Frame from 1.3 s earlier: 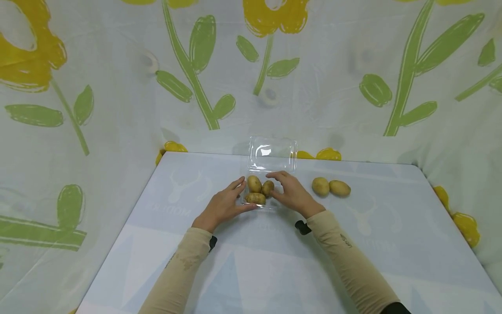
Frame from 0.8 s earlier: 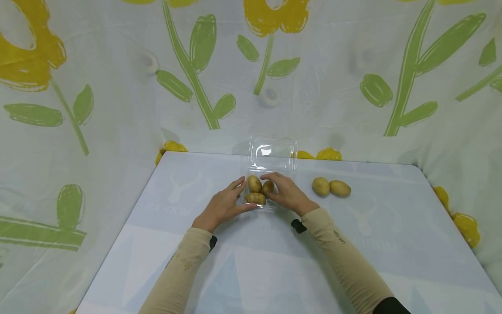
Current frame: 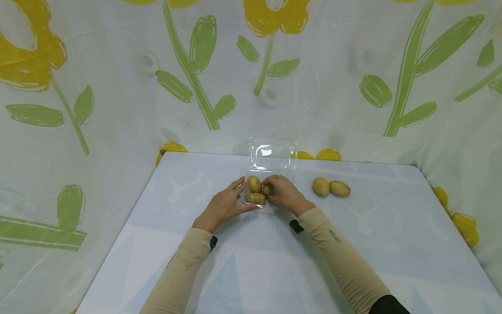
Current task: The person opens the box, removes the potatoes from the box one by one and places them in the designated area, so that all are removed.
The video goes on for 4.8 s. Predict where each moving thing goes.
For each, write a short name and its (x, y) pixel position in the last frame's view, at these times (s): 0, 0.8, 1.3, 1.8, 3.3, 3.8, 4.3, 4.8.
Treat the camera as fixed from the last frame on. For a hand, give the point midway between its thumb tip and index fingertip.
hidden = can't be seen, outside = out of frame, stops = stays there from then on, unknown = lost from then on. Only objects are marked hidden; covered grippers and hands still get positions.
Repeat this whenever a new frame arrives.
small yellow-brown potato: (268, 189) (271, 193) (270, 192) (269, 192) (287, 185) (310, 184) (329, 186) (338, 190)
right hand: (264, 192) (266, 194) (266, 194) (266, 193) (282, 186) (305, 186) (325, 188) (336, 192)

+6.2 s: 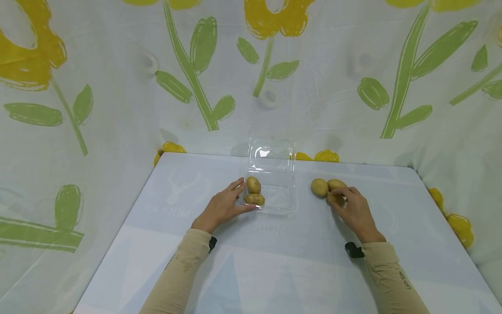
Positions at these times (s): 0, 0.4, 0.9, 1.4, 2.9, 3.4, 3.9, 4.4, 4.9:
right hand: (332, 200) (332, 200) (332, 199) (333, 192) (283, 175) (264, 178) (255, 181) (251, 183) (250, 183)

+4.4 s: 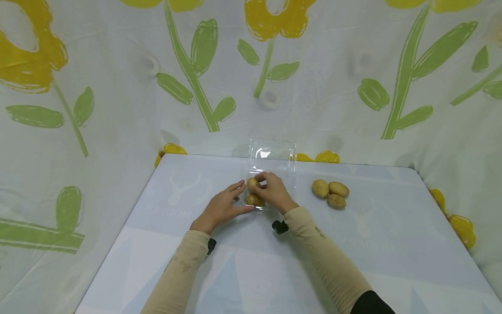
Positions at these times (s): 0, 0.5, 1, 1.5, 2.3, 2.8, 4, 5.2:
plump oval yellow potato: (254, 186) (254, 186) (255, 186) (258, 185) (268, 182) (280, 183) (318, 196) (339, 203)
right hand: (252, 184) (251, 184) (251, 184) (254, 185) (263, 182) (276, 184) (315, 198) (337, 204)

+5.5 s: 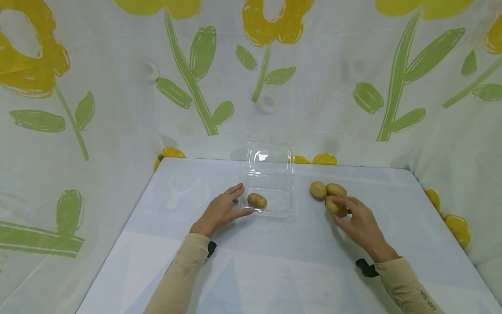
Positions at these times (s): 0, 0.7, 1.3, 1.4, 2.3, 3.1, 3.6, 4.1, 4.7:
right hand: (333, 209) (333, 214) (333, 217) (333, 218) (335, 217) (336, 205) (326, 196) (314, 193) (298, 188)

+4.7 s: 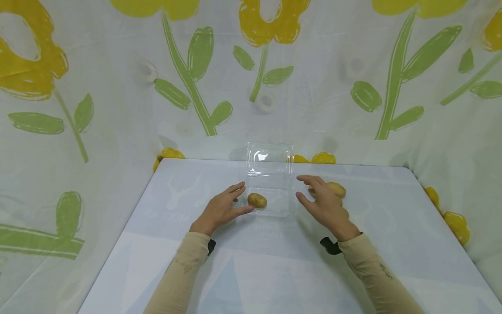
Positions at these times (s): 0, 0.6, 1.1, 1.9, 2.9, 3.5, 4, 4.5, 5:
oblong yellow-brown potato: (256, 201) (256, 201) (256, 201) (256, 200) (262, 197) (263, 197) (265, 197) (269, 196) (269, 193)
right hand: (296, 187) (270, 188) (256, 191) (250, 199) (257, 199) (258, 200) (259, 199) (264, 197) (262, 196)

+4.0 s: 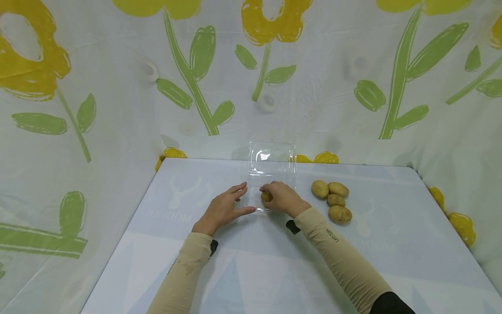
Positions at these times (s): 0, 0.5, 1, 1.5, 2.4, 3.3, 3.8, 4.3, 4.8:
oblong yellow-brown potato: (267, 197) (271, 196) (271, 193) (277, 195) (276, 196) (282, 193) (298, 200) (318, 208) (340, 222)
right hand: (261, 198) (266, 197) (265, 196) (271, 196) (271, 198) (275, 194) (290, 202) (311, 212) (332, 226)

